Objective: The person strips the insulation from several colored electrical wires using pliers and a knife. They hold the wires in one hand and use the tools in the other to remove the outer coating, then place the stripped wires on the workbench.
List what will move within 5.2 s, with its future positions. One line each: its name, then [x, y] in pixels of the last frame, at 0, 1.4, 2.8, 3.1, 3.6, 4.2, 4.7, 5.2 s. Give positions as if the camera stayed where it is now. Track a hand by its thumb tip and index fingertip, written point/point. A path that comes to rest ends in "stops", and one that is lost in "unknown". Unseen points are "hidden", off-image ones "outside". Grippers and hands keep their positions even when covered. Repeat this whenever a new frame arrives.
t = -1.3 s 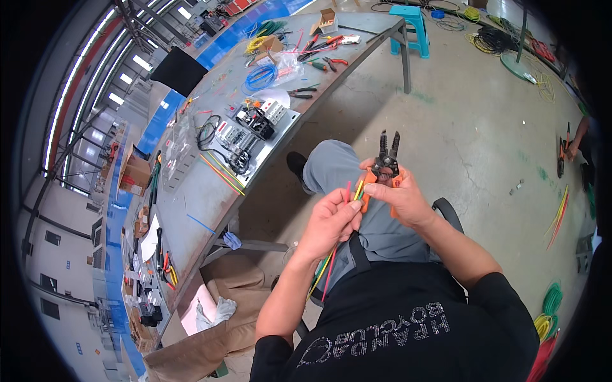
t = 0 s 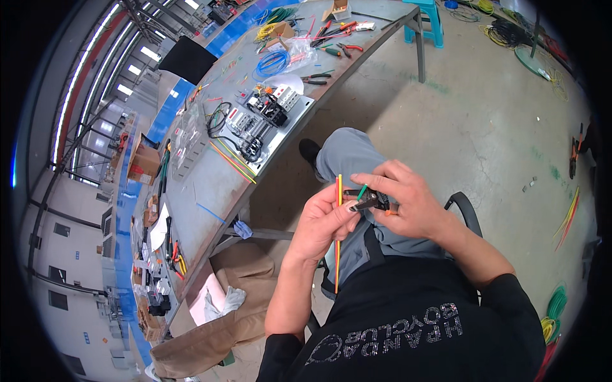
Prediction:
right hand: [381, 208]/[358, 178] [379, 210]/[363, 181] [379, 213]/[366, 187] stops

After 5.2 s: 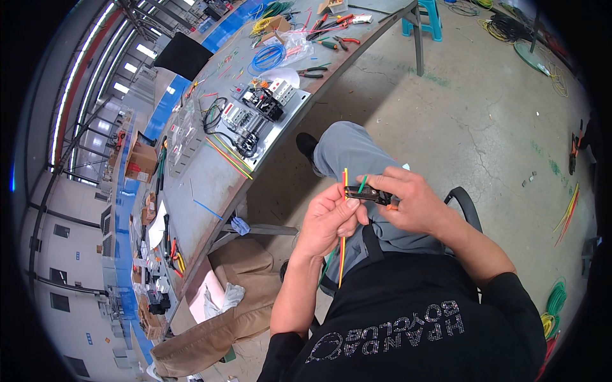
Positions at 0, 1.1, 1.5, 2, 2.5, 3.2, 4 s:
bundle of red, yellow and green wires: [343, 230] [350, 233] [350, 235] [342, 237] [342, 240] stops
orange-handled wire stripper: [379, 196] [375, 157] [384, 158] [384, 185] [381, 200] stops
left hand: [352, 196]/[362, 190] [362, 202]/[368, 202] [359, 191]/[372, 189] [351, 202]/[363, 192] [351, 204]/[361, 195] [354, 205]/[364, 195] [355, 203]/[365, 198]
right hand: [381, 206]/[365, 181] [361, 180]/[346, 156] [366, 173]/[353, 152] [382, 195]/[363, 169] [384, 206]/[363, 179] [382, 208]/[365, 184] [383, 207]/[366, 186]

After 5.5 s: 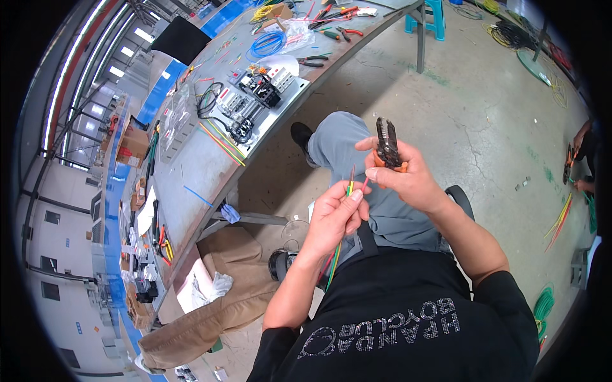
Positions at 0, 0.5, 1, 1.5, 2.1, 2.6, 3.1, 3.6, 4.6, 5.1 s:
orange-handled wire stripper: [389, 156] [381, 188] [379, 191] [380, 191] [380, 192] [380, 189] [419, 130] [381, 150] [386, 153] [380, 161]
left hand: [358, 191]/[368, 190] [351, 194]/[362, 185] [350, 197]/[362, 186] [352, 196]/[361, 189] [351, 194]/[361, 189] [353, 194]/[363, 190] [357, 184]/[370, 184] [363, 190]/[379, 190] [368, 194]/[382, 200] [371, 198]/[383, 204]
right hand: [372, 171]/[361, 150] [377, 197]/[362, 173] [382, 199]/[364, 173] [381, 199]/[363, 173] [383, 198]/[363, 175] [383, 192]/[365, 171] [406, 132]/[396, 124] [367, 160]/[358, 158] [375, 165]/[361, 161] [373, 172]/[360, 173]

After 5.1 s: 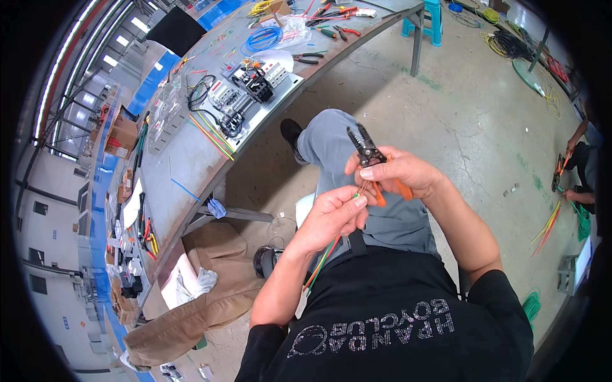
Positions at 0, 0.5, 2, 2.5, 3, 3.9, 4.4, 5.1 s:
bundle of red, yellow and green wires: [338, 235] [331, 232] [292, 217] [297, 209] [300, 207] [320, 195] [327, 196] [322, 207]
orange-handled wire stripper: [373, 159] [359, 156] [206, 160] stops
red and black needle-nose pliers: [343, 31] [343, 31] [327, 25] [349, 29] [353, 147] [379, 157] stops
left hand: [361, 197]/[373, 204] [350, 185]/[364, 191] [291, 194]/[298, 193] [303, 179]/[311, 180] [306, 164]/[314, 163] [323, 134]/[333, 135] [334, 139]/[343, 139] [344, 157]/[351, 158]
right hand: [365, 171]/[351, 171] [360, 145]/[344, 158] [338, 35]/[345, 30] [356, 28]/[360, 35] [356, 165]/[353, 168] [376, 166]/[383, 161] [381, 165]/[381, 159] [383, 170]/[379, 150]

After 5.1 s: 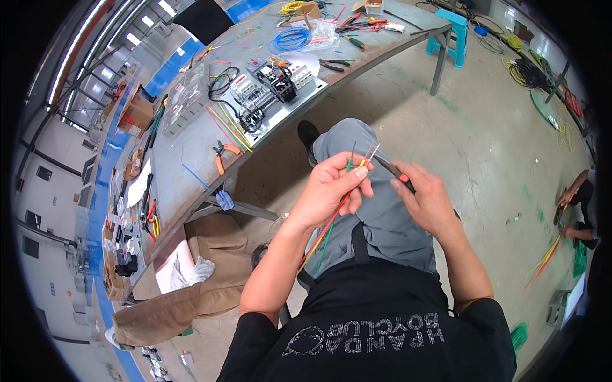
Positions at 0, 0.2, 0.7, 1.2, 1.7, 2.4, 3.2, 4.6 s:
bundle of red, yellow and green wires: [336, 212] [334, 212] [330, 217] [314, 220] [313, 221] [324, 218] [315, 232] [314, 235]
red and black needle-nose pliers: [399, 174] [398, 176] [403, 183] [415, 187] [394, 196] [390, 206] [382, 251] [381, 237]
left hand: [363, 167]/[370, 169] [361, 168]/[368, 170] [368, 172]/[373, 172] [377, 182]/[380, 177] [359, 193]/[365, 190] [359, 198]/[360, 193] [352, 252]/[352, 237] [351, 242]/[353, 233]
right hand: [397, 184]/[396, 165] [396, 186]/[395, 165] [397, 191]/[399, 177] [404, 191]/[409, 185] [390, 205]/[393, 194] [383, 213]/[393, 207] [375, 268]/[366, 261] [372, 246]/[368, 230]

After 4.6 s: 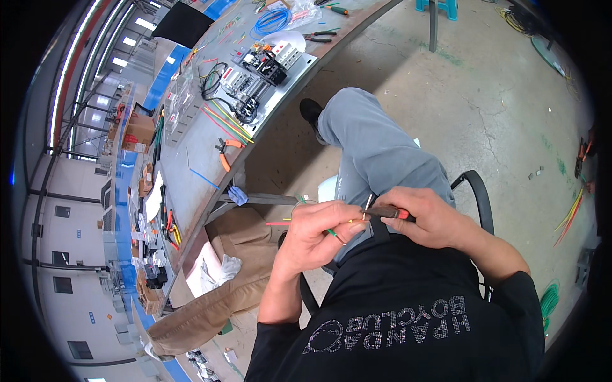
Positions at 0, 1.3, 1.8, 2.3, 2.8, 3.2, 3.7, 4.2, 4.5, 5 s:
bundle of red, yellow and green wires: [320, 223] [331, 227] [332, 232] [331, 240] [316, 229] [313, 227] [323, 214] [315, 221] stops
red and black needle-nose pliers: [396, 213] [397, 247] [396, 256] [392, 264] [399, 228] [397, 198] [403, 227] [412, 231] [412, 223] [409, 200]
left hand: [362, 224]/[363, 214] [346, 241]/[359, 217] [343, 248]/[359, 226] [349, 252]/[364, 230] [367, 223]/[367, 200] [366, 201]/[360, 180] [375, 225]/[377, 201] [369, 234]/[376, 206] [370, 230]/[381, 203] [374, 209]/[376, 183]
right hand: [388, 224]/[381, 207] [410, 263]/[387, 290] [410, 266]/[400, 300] [390, 283]/[394, 296] [379, 238]/[388, 237] [381, 198]/[386, 190] [398, 258]/[391, 263] [389, 248]/[397, 242] [391, 230]/[392, 219] [396, 212]/[384, 191]

